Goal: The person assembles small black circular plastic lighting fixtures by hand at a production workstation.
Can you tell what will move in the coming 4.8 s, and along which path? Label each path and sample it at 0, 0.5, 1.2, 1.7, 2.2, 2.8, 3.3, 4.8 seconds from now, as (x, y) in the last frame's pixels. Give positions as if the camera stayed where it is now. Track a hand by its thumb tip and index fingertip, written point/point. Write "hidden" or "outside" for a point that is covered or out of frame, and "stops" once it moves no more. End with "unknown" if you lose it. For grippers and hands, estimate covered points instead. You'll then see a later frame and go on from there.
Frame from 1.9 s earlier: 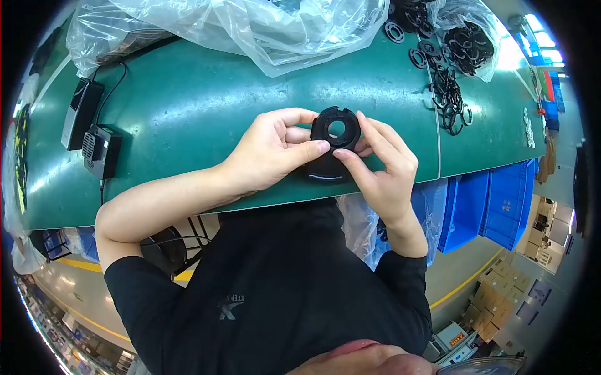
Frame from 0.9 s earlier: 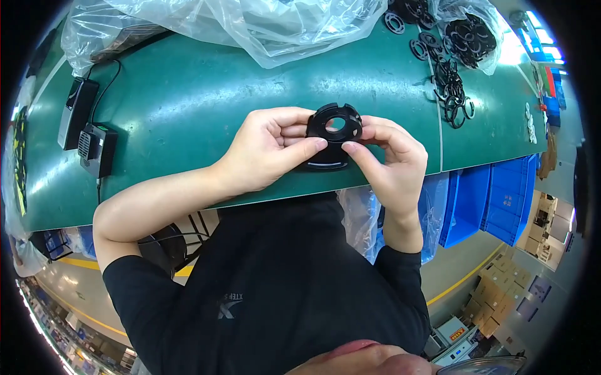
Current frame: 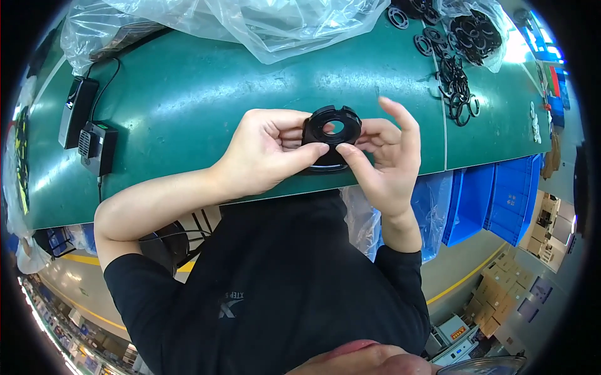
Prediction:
black plastic plate with ring fitted: (330, 139) (329, 134) (327, 157) (321, 166) (321, 171) (341, 158) (338, 142) (373, 195)
left hand: (324, 146)/(334, 125) (322, 140)/(332, 114) (323, 139)/(333, 120) (316, 135)/(323, 128) (317, 137)/(325, 132) (325, 148)/(337, 137) (324, 138)/(337, 124) (303, 117)/(321, 120)
right hand: (344, 143)/(359, 118) (349, 133)/(352, 106) (342, 143)/(351, 139) (332, 142)/(331, 132) (330, 142)/(328, 136) (360, 122)/(352, 118) (344, 135)/(346, 106) (384, 191)/(380, 185)

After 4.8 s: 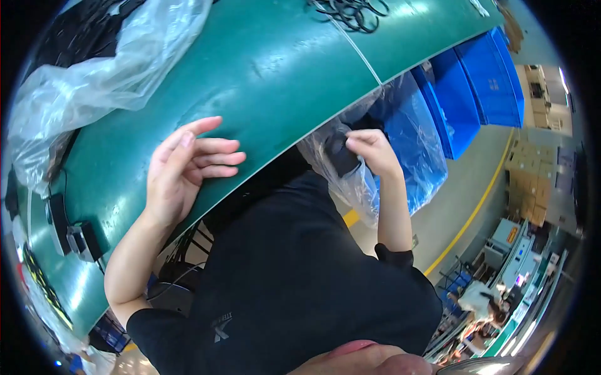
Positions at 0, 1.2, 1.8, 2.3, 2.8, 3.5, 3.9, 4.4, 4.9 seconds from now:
black plastic plate with round hole: hidden hidden (128, 36) (128, 4) (224, 118) (216, 112) (211, 124) (223, 120) (216, 125)
flat black notched disc ring: outside outside outside outside outside (224, 46) (196, 97) (210, 103) (204, 109)
left hand: (189, 131)/(219, 119) (238, 149)/(257, 131) (245, 149)/(265, 134) (230, 138)/(246, 119) (200, 113)/(207, 105) (186, 100)/(208, 86) (186, 103)/(207, 89) (200, 110)/(216, 91) (192, 117)/(209, 103)
right hand: (349, 143)/(344, 139) (401, 61)/(393, 44) (128, 54)/(120, 34) (138, 3)/outside (248, 117)/(243, 107) (248, 55)/(244, 45) (224, 117)/(207, 103) (228, 94)/(223, 77) (284, 48)/(283, 37)

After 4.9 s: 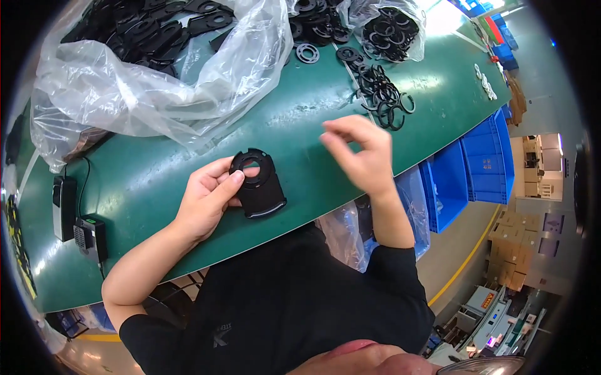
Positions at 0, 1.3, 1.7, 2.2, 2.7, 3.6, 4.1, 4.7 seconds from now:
thin black C-shaped snap ring: hidden hidden hidden hidden hidden hidden (368, 82) (302, 142)
right hand: (328, 135)/(330, 125) (374, 80)/(373, 73) (374, 74)/(371, 78) (381, 71)/(378, 69) (378, 79)/(380, 73) (355, 77)/(355, 69) (364, 79)/(364, 74) (302, 156)/(307, 125)

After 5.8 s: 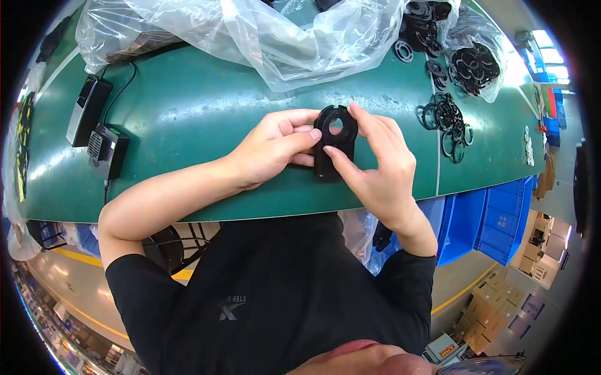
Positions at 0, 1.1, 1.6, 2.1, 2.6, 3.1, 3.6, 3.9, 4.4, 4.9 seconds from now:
black plastic plate with round hole: (332, 144) (333, 162) (332, 168) (336, 150) (335, 148) (335, 153) (334, 151) (334, 147) (334, 151) (335, 158)
flat black notched disc ring: (335, 127) (338, 145) (341, 151) (340, 134) (338, 132) (339, 140) (336, 138) (337, 132) (338, 141) (339, 147)
thin black C-shaped snap ring: (337, 126) (339, 144) (342, 150) (340, 134) (339, 132) (341, 141) (337, 138) (338, 132) (339, 142) (341, 148)
left hand: (320, 130)/(336, 119) (327, 142)/(337, 136) (326, 148)/(335, 147) (329, 149)/(334, 128) (329, 151)/(336, 134) (328, 160)/(337, 138) (327, 158)/(336, 137) (328, 151)/(335, 132) (325, 155)/(336, 132) (326, 161)/(338, 138)
right hand: (339, 148)/(355, 105) (343, 132)/(341, 124) (338, 135)/(335, 132) (344, 154)/(358, 117) (350, 149)/(362, 126) (349, 158)/(361, 149) (344, 153)/(371, 110) (345, 153)/(360, 121) (345, 158)/(352, 148) (346, 168)/(349, 159)

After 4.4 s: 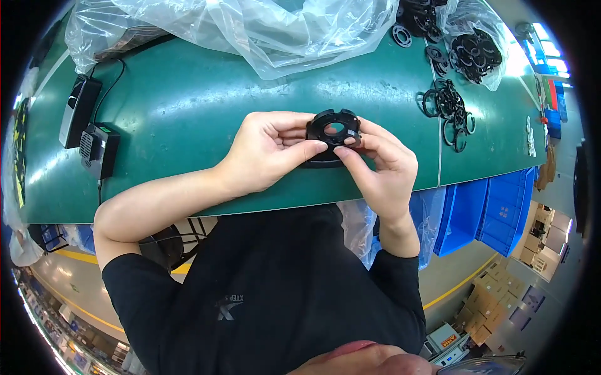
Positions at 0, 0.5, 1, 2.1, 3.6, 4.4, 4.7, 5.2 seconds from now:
black plastic plate with round hole: (330, 140) (331, 147) (327, 145) (331, 145) (331, 172) (322, 174) (325, 174) (320, 184)
flat black notched disc ring: (333, 128) (335, 136) (331, 133) (335, 133) (332, 148) (323, 145) (326, 147) (329, 148)
thin black C-shaped snap ring: (335, 129) (337, 137) (333, 134) (335, 133) (334, 147) (326, 144) (328, 146) (325, 153)
left hand: (320, 144)/(332, 120) (321, 150)/(333, 126) (318, 150)/(330, 125) (324, 153)/(333, 132) (324, 152)/(332, 138) (319, 147)/(325, 137) (322, 148)/(329, 135) (318, 150)/(323, 143)
right hand: (342, 147)/(349, 136) (342, 157)/(346, 148) (340, 154)/(342, 143) (343, 150)/(360, 138) (345, 153)/(350, 148) (334, 153)/(335, 142) (340, 153)/(343, 145) (331, 155)/(335, 150)

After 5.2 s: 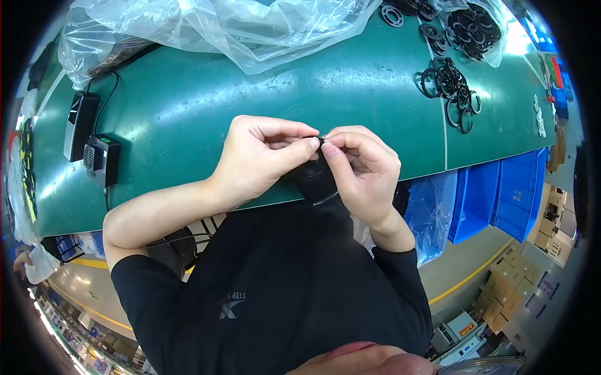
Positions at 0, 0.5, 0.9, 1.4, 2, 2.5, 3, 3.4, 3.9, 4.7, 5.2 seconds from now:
black plastic plate with round hole: (316, 176) (318, 174) (326, 166) (326, 168) (320, 175) (322, 177) (328, 170) (329, 172) (324, 177) (342, 156) (342, 161)
flat black notched disc ring: (323, 139) (325, 140) (327, 142) (325, 143) hidden hidden hidden hidden hidden (338, 138) (340, 140)
thin black C-shaped snap ring: (320, 143) (322, 143) (328, 141) (326, 142) (324, 148) (325, 150) (327, 143) (329, 148) (332, 144) (338, 137) (340, 139)
left hand: (312, 142)/(317, 133) (310, 143)/(316, 136) (314, 142)/(321, 132) (315, 147)/(321, 131) (312, 148)/(318, 141) (312, 152)/(317, 143) (314, 146)/(320, 135) (318, 148)/(325, 137) (313, 146)/(320, 142) (324, 149)/(335, 138) (325, 153)/(338, 136)
right hand: (327, 145)/(330, 140) (328, 149)/(330, 138) (336, 146)/(340, 138) (339, 147)/(343, 141) (331, 150)/(335, 147) (329, 153)/(329, 144) (335, 148)/(335, 137) (334, 150)/(333, 141) (329, 152)/(327, 145) (355, 127)/(351, 113) (350, 130)/(359, 103)

